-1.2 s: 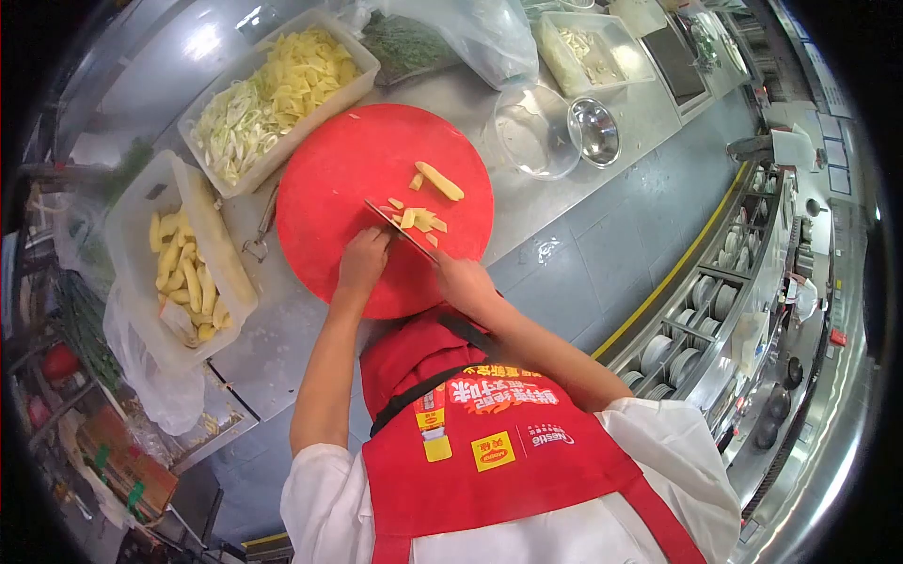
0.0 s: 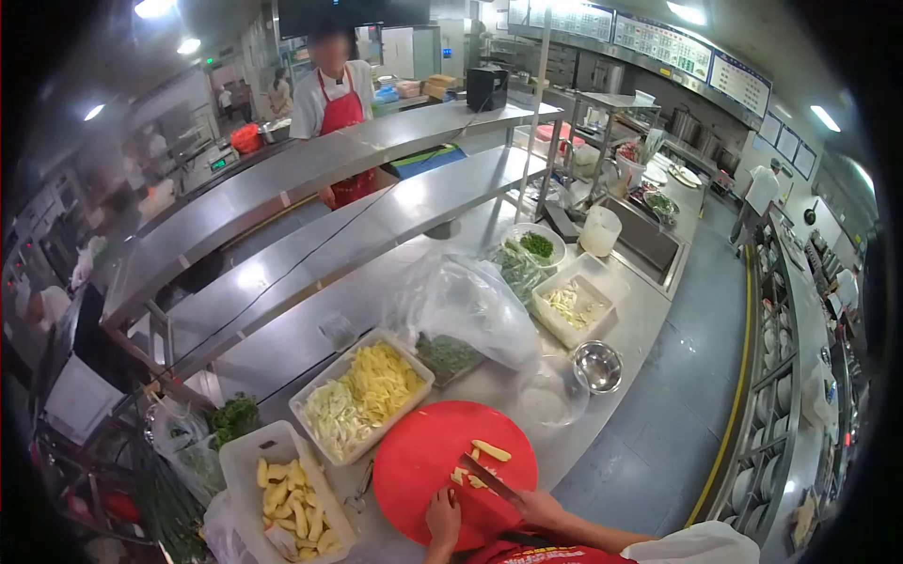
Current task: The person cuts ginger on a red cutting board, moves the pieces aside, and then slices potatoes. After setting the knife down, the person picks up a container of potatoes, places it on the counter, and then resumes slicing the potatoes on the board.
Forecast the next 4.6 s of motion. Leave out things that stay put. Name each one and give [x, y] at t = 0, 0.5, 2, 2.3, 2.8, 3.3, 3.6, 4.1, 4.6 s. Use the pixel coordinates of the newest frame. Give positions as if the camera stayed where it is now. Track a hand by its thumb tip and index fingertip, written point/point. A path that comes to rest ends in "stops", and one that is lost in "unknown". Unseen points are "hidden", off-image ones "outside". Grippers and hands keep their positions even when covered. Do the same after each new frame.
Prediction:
steel cleaver: [490, 479] [466, 494] [455, 500] [461, 502] [446, 495] [453, 498] [452, 498] [454, 500] [441, 493]
left hand: [454, 495]/[449, 493] [455, 509]/[448, 501] [444, 514]/[448, 504] stops
right hand: [511, 500]/[512, 496] [495, 514]/[496, 510] [488, 516]/[487, 509] [493, 519]/[496, 514] [479, 513]/[479, 506] [484, 515]/[484, 508] [484, 515]/[483, 507] [486, 516]/[484, 508] [473, 508]/[474, 501]

